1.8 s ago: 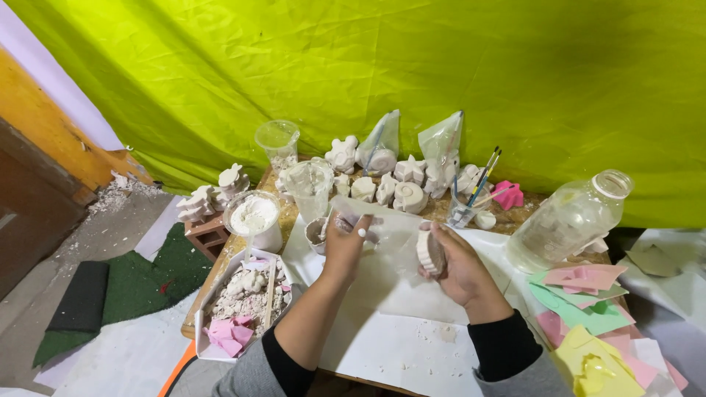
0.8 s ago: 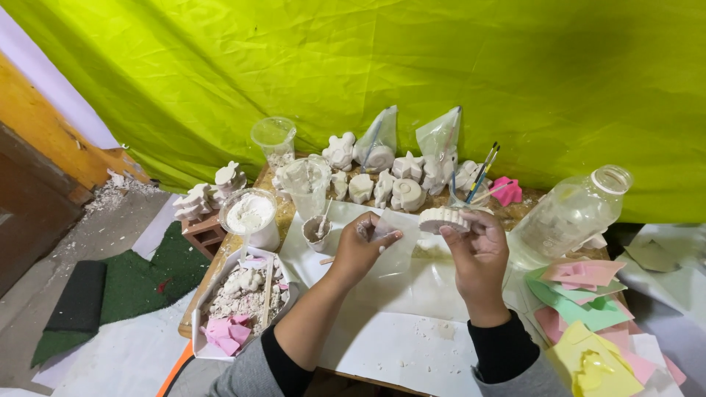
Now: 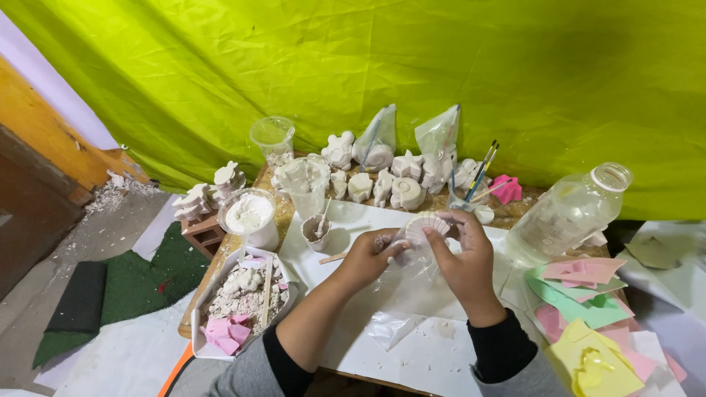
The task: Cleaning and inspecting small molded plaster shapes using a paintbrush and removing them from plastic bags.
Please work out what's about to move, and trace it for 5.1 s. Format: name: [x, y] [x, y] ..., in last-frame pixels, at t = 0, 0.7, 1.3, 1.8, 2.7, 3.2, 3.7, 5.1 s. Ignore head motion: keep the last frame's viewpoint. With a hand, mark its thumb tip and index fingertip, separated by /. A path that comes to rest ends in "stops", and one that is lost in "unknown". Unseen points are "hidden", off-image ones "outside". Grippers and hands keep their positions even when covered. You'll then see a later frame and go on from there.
round ridged plaster shape: [426, 229] [415, 234] [416, 249] [413, 259] [399, 256] [384, 295] [408, 258] [378, 230]
clear plastic bag: [403, 285] [398, 292] [427, 309] [435, 310] [414, 306] [381, 318] [403, 265] [407, 207]
left hand: [409, 246]/[411, 237] [411, 236]/[408, 230] [412, 240]/[418, 228] [410, 251]/[415, 243] [394, 228]/[401, 227] [396, 234]/[401, 234] [369, 206]/[396, 212] [371, 211]/[379, 215]
right hand: [426, 230]/[441, 216] [417, 234]/[420, 218] [446, 228]/[444, 200] [450, 220]/[450, 201] [404, 240]/[393, 235] [390, 289]/[384, 289] [427, 235]/[420, 244] [486, 203]/[500, 198]

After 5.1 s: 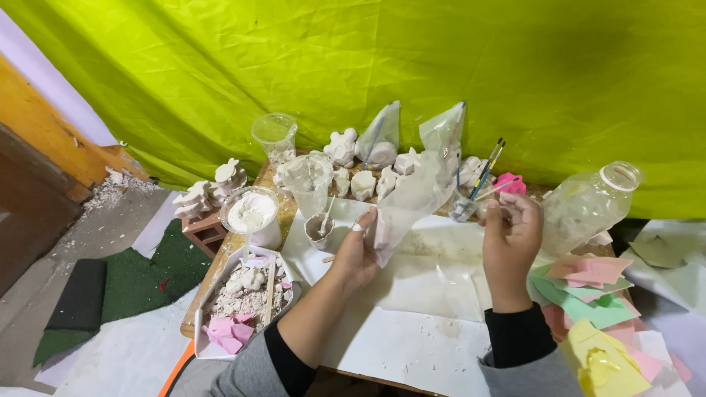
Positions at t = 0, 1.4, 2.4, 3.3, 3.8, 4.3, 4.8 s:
round ridged plaster shape: [382, 229] [385, 234] [384, 231] [414, 260] [393, 233] [396, 233] [405, 241]
clear plastic bag: [410, 206] [429, 227] [423, 228] [448, 243] [418, 210] [419, 209] [430, 220]
wooden-handled paintbrush: [492, 192] [531, 225] [442, 226] [467, 243] [427, 207] [428, 208] [443, 222]
left hand: [375, 209]/[382, 213] [382, 211]/[378, 217] [378, 209]/[382, 213] [419, 258]/[421, 241] [400, 234]/[397, 222] [399, 232]/[397, 220] [406, 241]/[403, 230]
right hand: [492, 202]/[506, 198] [557, 224]/[550, 226] [448, 232]/[483, 193] [494, 223]/[495, 216] [445, 214]/[469, 199] [445, 212]/[465, 208] [492, 193]/[494, 194]

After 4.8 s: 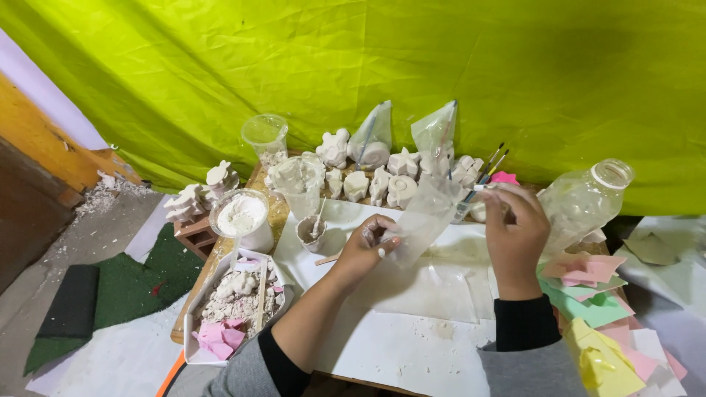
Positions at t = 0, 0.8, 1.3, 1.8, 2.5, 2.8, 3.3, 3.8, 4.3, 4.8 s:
clear plastic bag: [422, 221] [421, 227] [420, 228] [400, 241] [396, 253] [401, 252] [395, 248] [404, 241] [405, 249] [406, 251]
small strip of paint pots: [485, 193] [462, 208] [416, 261] [402, 274] [399, 274] [400, 275] hidden hidden hidden hidden
left hand: [399, 242]/[395, 231] [400, 243]/[396, 236] [401, 247]/[402, 231] [393, 232]/[390, 220] [393, 239]/[391, 231] [401, 250]/[399, 239] [379, 225]/[381, 228] [394, 236]/[390, 233] [390, 235]/[388, 238] [395, 238]/[382, 243]
right hand: [484, 193]/[485, 193] [450, 224]/[465, 199] [439, 225]/[444, 202] [425, 232]/[436, 204] [412, 241]/[401, 234] [426, 241]/[419, 240] [396, 254]/[411, 226] [436, 226]/[432, 220] [425, 236]/[426, 230] [429, 236]/[434, 228]

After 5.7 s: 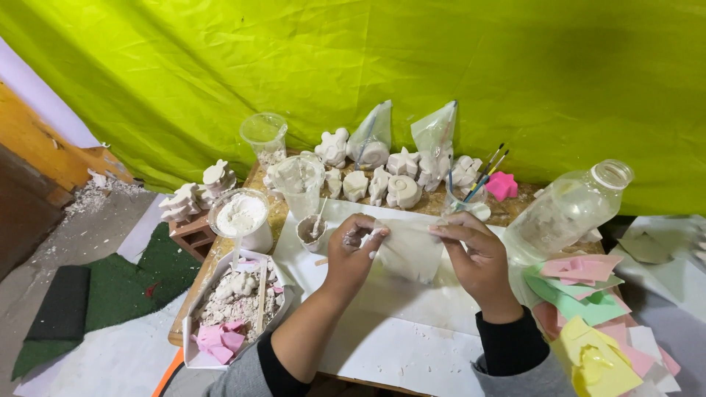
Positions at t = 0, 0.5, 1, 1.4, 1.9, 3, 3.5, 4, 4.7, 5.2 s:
clear plastic bag: [408, 249] [403, 249] [406, 252] [401, 254] [395, 257] [397, 246] [394, 247] [402, 245] [420, 136] [393, 132]
left hand: [386, 230]/[378, 231] [374, 226]/[382, 217] [390, 228]/[394, 215] [383, 226]/[379, 221] [378, 219]/[378, 220] [399, 236]/[385, 238] [409, 252]/[404, 240] [410, 247]/[409, 237] [392, 123]/[381, 120] [368, 128]/[351, 127]
right hand: [437, 235]/[429, 231] [429, 233]/[427, 217] [439, 230]/[435, 222] [435, 229]/[422, 226] [416, 244]/[413, 247] [387, 265]/[386, 246] [402, 257]/[408, 271] [398, 249]/[408, 266] [430, 223]/[427, 204] [422, 229]/[418, 208]

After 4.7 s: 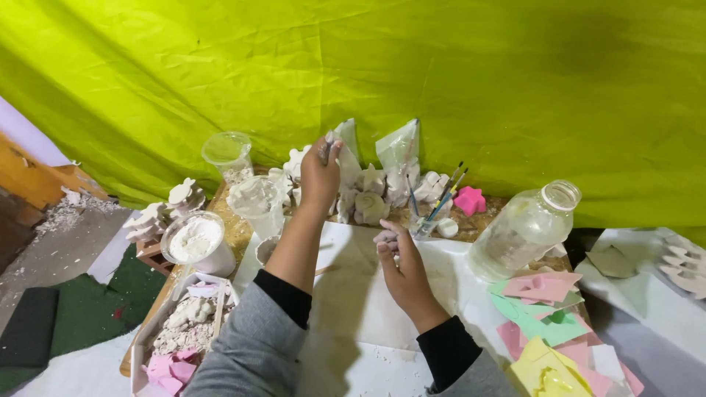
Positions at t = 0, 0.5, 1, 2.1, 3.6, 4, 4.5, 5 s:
clear plastic bag: [344, 163] [332, 155] [330, 164] [304, 164] stops
irregular plaster figure: hidden hidden hidden hidden [378, 201] [412, 230] [472, 230] [479, 232]
left hand: [341, 142]/[333, 139] [327, 145]/[311, 144] [346, 184]/[318, 151] [361, 230]/[350, 193] [365, 199]/[365, 194] [389, 237]/[384, 212] [400, 301]/[406, 271] [387, 279]/[399, 262]
right hand: [382, 243]/[381, 222] [372, 249]/[371, 228] [369, 253]/[368, 235] [377, 246]/[375, 232] [403, 226]/[389, 220] [421, 225]/[418, 242] [477, 226]/[474, 240] [481, 230]/[479, 239]

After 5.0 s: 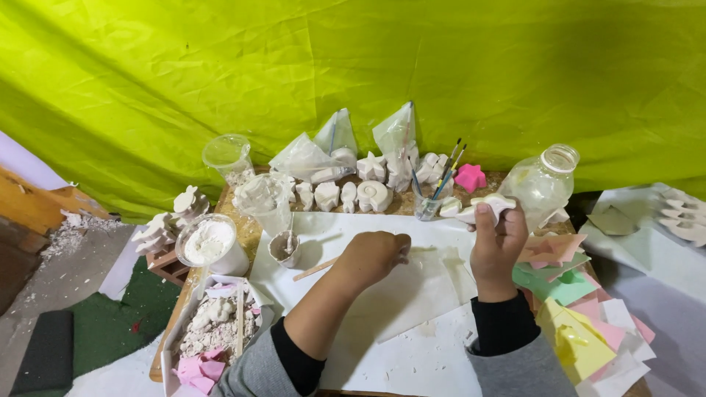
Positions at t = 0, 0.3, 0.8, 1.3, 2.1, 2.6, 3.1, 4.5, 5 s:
irregular plaster figure: [481, 207] [430, 222] [462, 199] [426, 212] [441, 207] [434, 211] [427, 214] [417, 223] [414, 230]
clear plastic bag: [419, 281] [420, 255] [416, 221] [386, 207] [385, 279] [392, 277] [393, 276] [379, 281] [384, 290]
left hand: [395, 262]/[406, 245] [398, 235]/[405, 227] [385, 231]/[380, 212] [350, 178]/[338, 172] [400, 240]/[390, 215] [405, 236]/[398, 228] [401, 245]/[391, 234] [400, 231]/[394, 225] [403, 225]/[398, 229]
right hand: [483, 205]/[481, 215] [431, 216]/[428, 226] [471, 191]/[470, 197] [432, 206]/[438, 217] [438, 209]/[444, 207] [432, 210]/[435, 211] [419, 217]/[427, 219] [415, 224]/[420, 210] [415, 226]/[414, 212]

